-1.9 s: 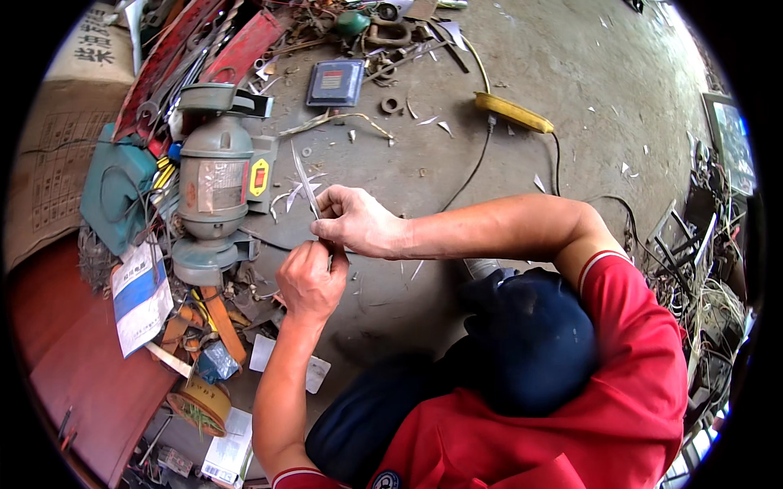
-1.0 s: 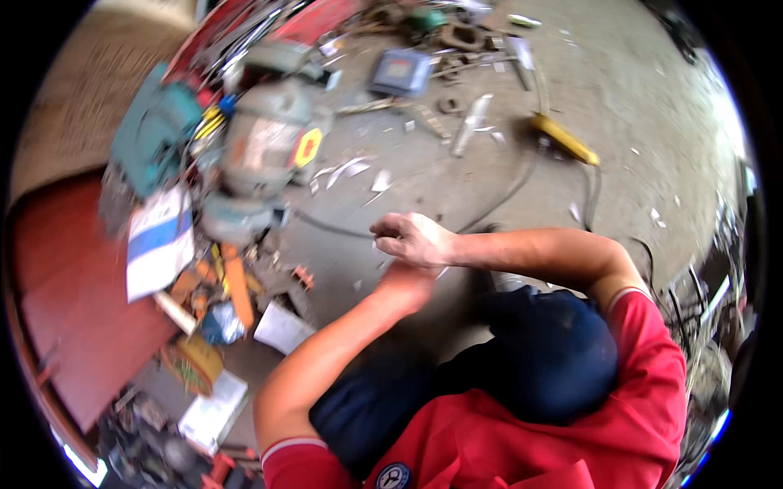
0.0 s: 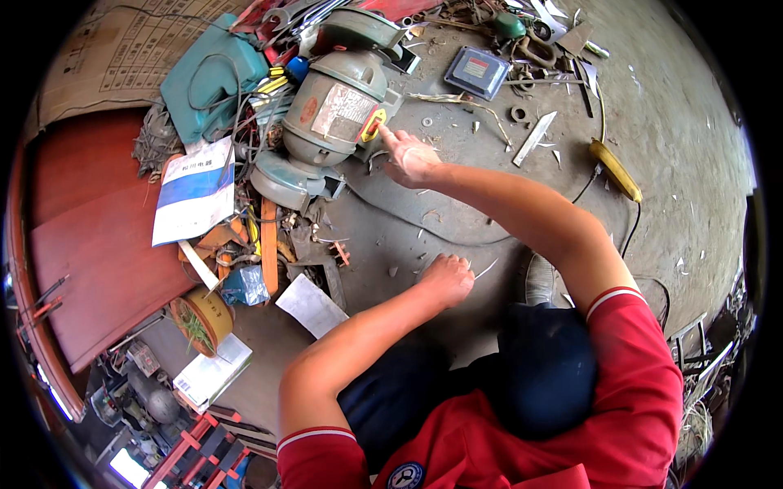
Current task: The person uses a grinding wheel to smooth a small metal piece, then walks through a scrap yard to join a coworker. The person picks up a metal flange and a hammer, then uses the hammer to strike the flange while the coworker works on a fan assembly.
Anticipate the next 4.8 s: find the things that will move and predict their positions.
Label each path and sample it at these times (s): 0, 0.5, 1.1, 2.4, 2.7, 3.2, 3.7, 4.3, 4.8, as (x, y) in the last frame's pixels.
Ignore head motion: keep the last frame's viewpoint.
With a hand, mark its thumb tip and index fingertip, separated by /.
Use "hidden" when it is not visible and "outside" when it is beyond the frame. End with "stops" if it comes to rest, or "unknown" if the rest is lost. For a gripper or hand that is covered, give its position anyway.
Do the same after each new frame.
pointed flat metal blade: (533, 138) (533, 138) (533, 138) (533, 138) (533, 138) (533, 138) (527, 121) (526, 171) (626, 288)
yellow power strip: (615, 170) (615, 170) (613, 165) (638, 187) (642, 189) (637, 201) stops
black grinder power cord with plug: (465, 243) (465, 243) (477, 238) (239, 27) (269, 102) (426, 78) (426, 78) (426, 78) hidden
left hand: (463, 281)/(459, 280) (459, 286)/(455, 280) (469, 263)/(460, 254) (158, 77)/(167, 84) (157, 174)/(168, 173) (339, 142)/(334, 132) (425, 206)/(424, 188) (429, 250)/(429, 243) (363, 386)/(364, 386)
right hand: (389, 165)/(387, 129) (373, 165)/(378, 127) (607, 174)/(611, 145) (636, 201)/(645, 193) (636, 196)/(646, 193) (605, 183)/(610, 175) (520, 148)/(535, 138) (519, 172)/(518, 176) (569, 340)/(558, 333)

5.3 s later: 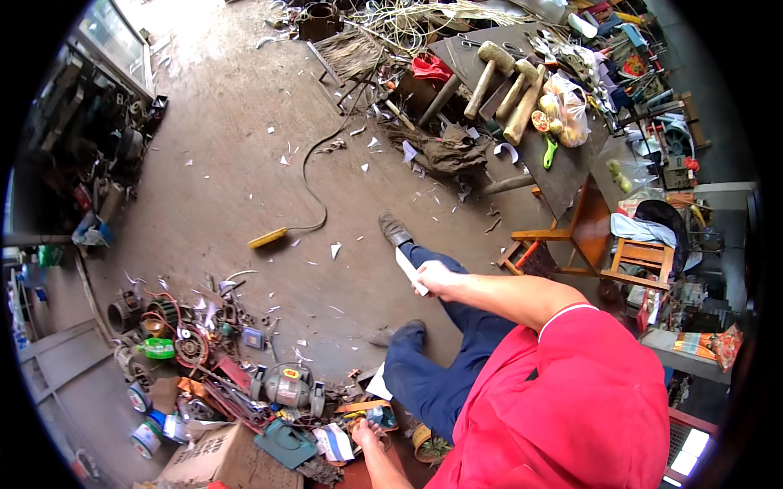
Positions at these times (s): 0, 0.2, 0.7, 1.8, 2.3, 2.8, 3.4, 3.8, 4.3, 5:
pointed flat metal blade: (410, 270) (417, 189) (468, 74) (463, 63) hidden hidden (283, 22) (146, 29) (78, 44) hidden
narrow gray metal strip: hidden hidden hidden hidden hidden hidden (291, 37) (159, 20) (114, 27) hidden
left hand: (364, 419)/(366, 419) (354, 414)/(357, 414) (384, 313)/(384, 318) (255, 281)/(259, 288) (266, 156)/(270, 166) (238, 159)/(241, 170) (189, 59)/(194, 71) (138, 32)/(143, 33) (83, 36)/(83, 38) unknown
right hand: (413, 282)/(413, 281) (424, 205)/(423, 202) (467, 83)/(470, 85) (446, 78)/(456, 72) (454, 87)/(460, 76) (455, 82)/(462, 80) (302, 22)/(299, 24) (157, 17)/(156, 23) (113, 25)/(110, 33) unknown

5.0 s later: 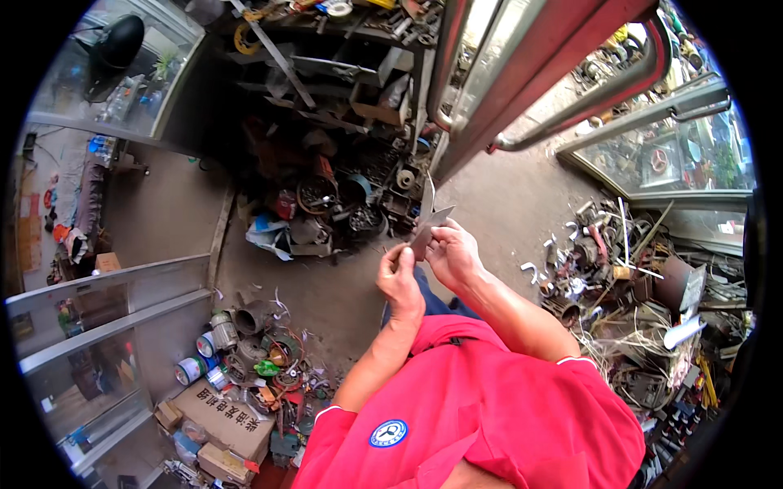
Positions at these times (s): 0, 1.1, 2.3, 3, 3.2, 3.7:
pointed flat metal blade: (428, 230) outside hidden hidden hidden hidden
narrow gray metal strip: (427, 205) outside hidden hidden hidden hidden
left hand: (404, 251)/(402, 245) (320, 6)/(313, 10) (472, 233)/(468, 199) (609, 294)/(605, 292) (601, 313)/(604, 303) (552, 233)/(549, 228)
right hand: (436, 232)/(428, 219) (508, 319)/(512, 310) (552, 258)/(517, 221) (589, 290)/(581, 289) (593, 285)/(590, 280) (611, 219)/(607, 209)

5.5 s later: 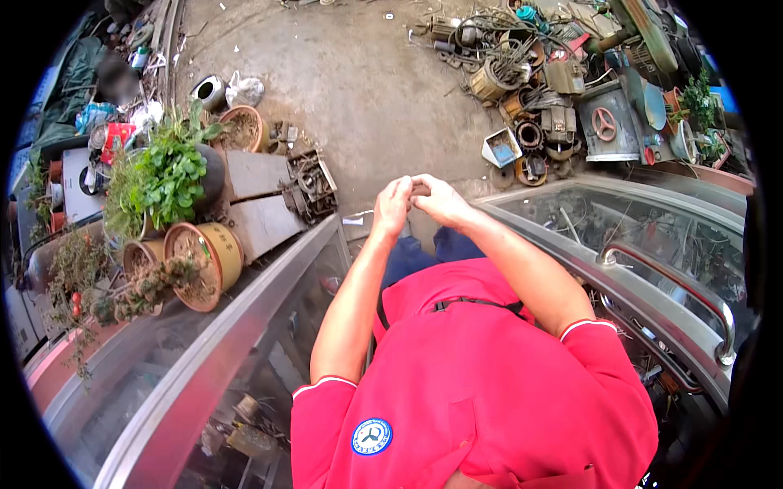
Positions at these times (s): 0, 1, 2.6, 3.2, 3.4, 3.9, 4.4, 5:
left hand: (408, 179)/(409, 179) (263, 6)/outside (155, 38)/(159, 39) (163, 14)/(166, 17) (164, 8)/(166, 8) outside outside unknown
right hand: (413, 194)/(409, 184) (270, 1)/outside outside outside outside outside unknown

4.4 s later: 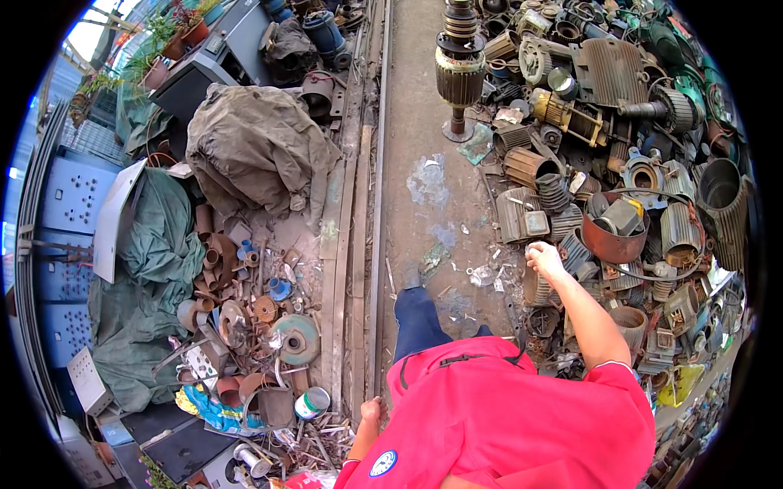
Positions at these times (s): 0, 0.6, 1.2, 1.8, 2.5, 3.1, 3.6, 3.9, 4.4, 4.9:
left hand: (380, 392)/(382, 397) (307, 156)/(309, 161) (327, 141)/(330, 146) outside outside outside outside outside outside outside
right hand: (532, 250)/(529, 246) (493, 207)/(492, 211) (362, 36)/(363, 39) outside outside outside outside outside outside outside

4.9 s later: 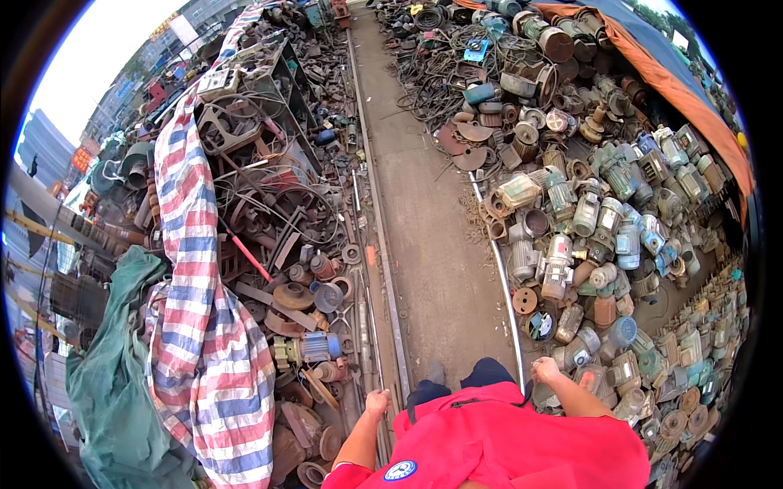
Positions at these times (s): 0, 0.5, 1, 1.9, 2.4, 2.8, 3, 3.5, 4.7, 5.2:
left hand: (388, 392)/(390, 395) (359, 285)/(361, 289) (362, 182)/(363, 184) (355, 112)/(354, 114) (342, 57)/(343, 60) (346, 54)/(347, 55) (347, 51)/(348, 52) (345, 33)/(346, 34) (348, 19)/(348, 19) (348, 14)/(348, 14)
right hand: (534, 366)/(532, 368) (496, 241)/(497, 243) (467, 149)/(467, 152) (416, 55)/(416, 57) (409, 64)/(410, 65) (392, 27)/(393, 29) (397, 34)/(396, 35) (395, 36)/(396, 37) (379, 11)/(379, 12) (380, 9)/(379, 9)

